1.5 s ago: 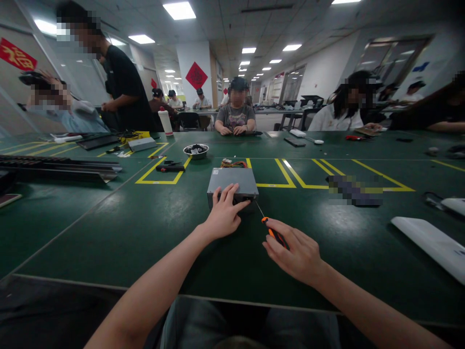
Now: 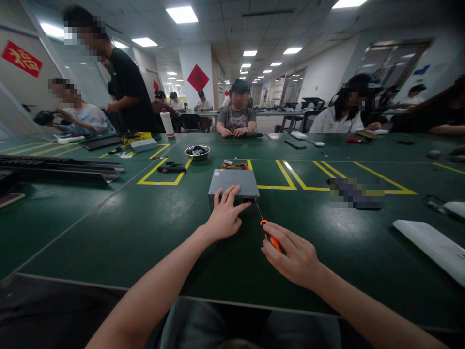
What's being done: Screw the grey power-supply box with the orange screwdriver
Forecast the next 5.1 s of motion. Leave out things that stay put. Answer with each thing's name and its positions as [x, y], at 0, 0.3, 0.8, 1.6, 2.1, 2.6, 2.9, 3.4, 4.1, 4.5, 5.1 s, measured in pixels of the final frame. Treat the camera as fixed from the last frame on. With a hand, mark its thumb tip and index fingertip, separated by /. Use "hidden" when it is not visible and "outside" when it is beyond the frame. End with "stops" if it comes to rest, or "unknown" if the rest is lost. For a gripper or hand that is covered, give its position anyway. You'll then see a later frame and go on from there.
orange and black screwdriver: [269, 233] [267, 233] [267, 233] [267, 233] [269, 236] [273, 232] [269, 233] [271, 235] [264, 237] [263, 238] [255, 239]
left hand: [237, 218]/[251, 203] [237, 217]/[250, 203] [240, 218]/[251, 204] [242, 219]/[256, 205] [244, 221]/[256, 206] [243, 222]/[254, 208] [243, 222]/[254, 208] [245, 222]/[255, 207] [244, 221]/[255, 205] [244, 221]/[254, 206] [232, 210]/[240, 204]
right hand: [268, 250]/[263, 246] [269, 253]/[259, 245] [267, 252]/[258, 246] [266, 252]/[261, 244] [269, 252]/[263, 246] [272, 243]/[272, 232] [268, 248]/[262, 235] [267, 246]/[268, 235] [262, 247]/[264, 238] [264, 247]/[266, 238] [257, 250]/[257, 239]

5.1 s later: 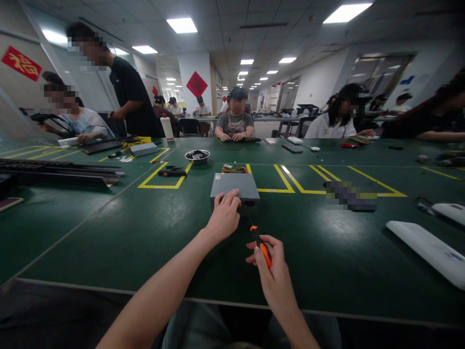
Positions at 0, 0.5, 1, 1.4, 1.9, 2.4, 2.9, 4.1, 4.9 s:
orange and black screwdriver: [258, 239] [255, 237] [248, 240] stops
left hand: [235, 213]/[242, 207] [235, 210]/[244, 195] [235, 212]/[244, 196] [236, 212]/[245, 196] [242, 212]/[241, 214] [243, 214]/[242, 219] [236, 207]/[243, 199] stops
right hand: [260, 249]/[260, 239] [255, 246]/[255, 237] [250, 239]/[251, 236] [250, 234]/[247, 235] [250, 236]/[249, 234] [249, 236]/[247, 234] [249, 235]/[242, 232] [251, 230]/[251, 230] [249, 230]/[242, 227]

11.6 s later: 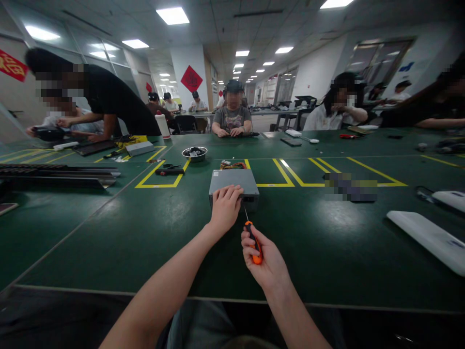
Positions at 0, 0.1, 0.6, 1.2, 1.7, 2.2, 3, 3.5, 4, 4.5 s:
orange and black screwdriver: [251, 235] [252, 235] [253, 235] [254, 234] [254, 233] [268, 235] stops
right hand: [251, 228]/[248, 226] [252, 228]/[247, 225] [252, 226]/[251, 225] [252, 224]/[249, 222] [253, 225]/[247, 222] [266, 227]/[261, 224] [264, 226]/[258, 223] [266, 229]/[262, 225] [265, 232]/[266, 227] [266, 231]/[261, 226]

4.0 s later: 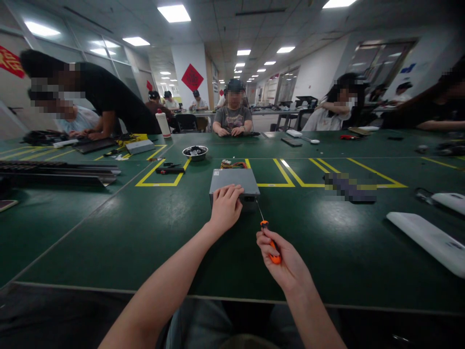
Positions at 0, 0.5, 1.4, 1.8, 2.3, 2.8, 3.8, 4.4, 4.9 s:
orange and black screwdriver: [268, 235] [266, 235] [275, 230] [270, 232] [276, 229] [273, 229] [271, 230] [273, 230] [275, 230]
right hand: [265, 232]/[266, 227] [266, 231]/[262, 225] [273, 238]/[273, 226] [263, 239]/[267, 226] [278, 236]/[275, 227] [272, 237]/[270, 224] [269, 243]/[267, 228] [272, 241]/[268, 225] [276, 240]/[271, 227]

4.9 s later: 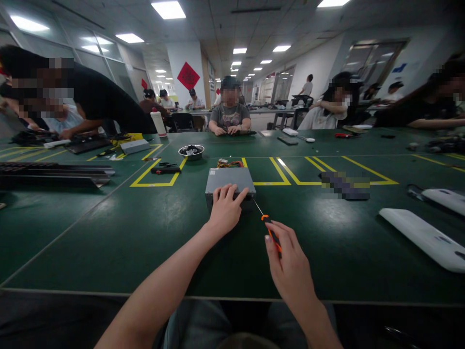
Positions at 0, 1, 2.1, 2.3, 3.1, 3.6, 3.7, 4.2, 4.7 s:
orange and black screwdriver: [270, 229] [273, 228] [270, 229] [269, 230] [255, 229] [255, 229] [256, 229] [257, 229] [252, 230]
left hand: [237, 204]/[247, 189] [246, 203]/[249, 190] [249, 199]/[247, 191] [249, 199]/[247, 191] [230, 202]/[238, 187] stops
right hand: [271, 238]/[267, 225] [275, 236]/[272, 224] [270, 237]/[269, 230] [269, 237]/[269, 230] [260, 238]/[258, 228] [258, 238]/[256, 228] [257, 237]/[257, 228] [259, 238]/[258, 228] [253, 242]/[249, 229]

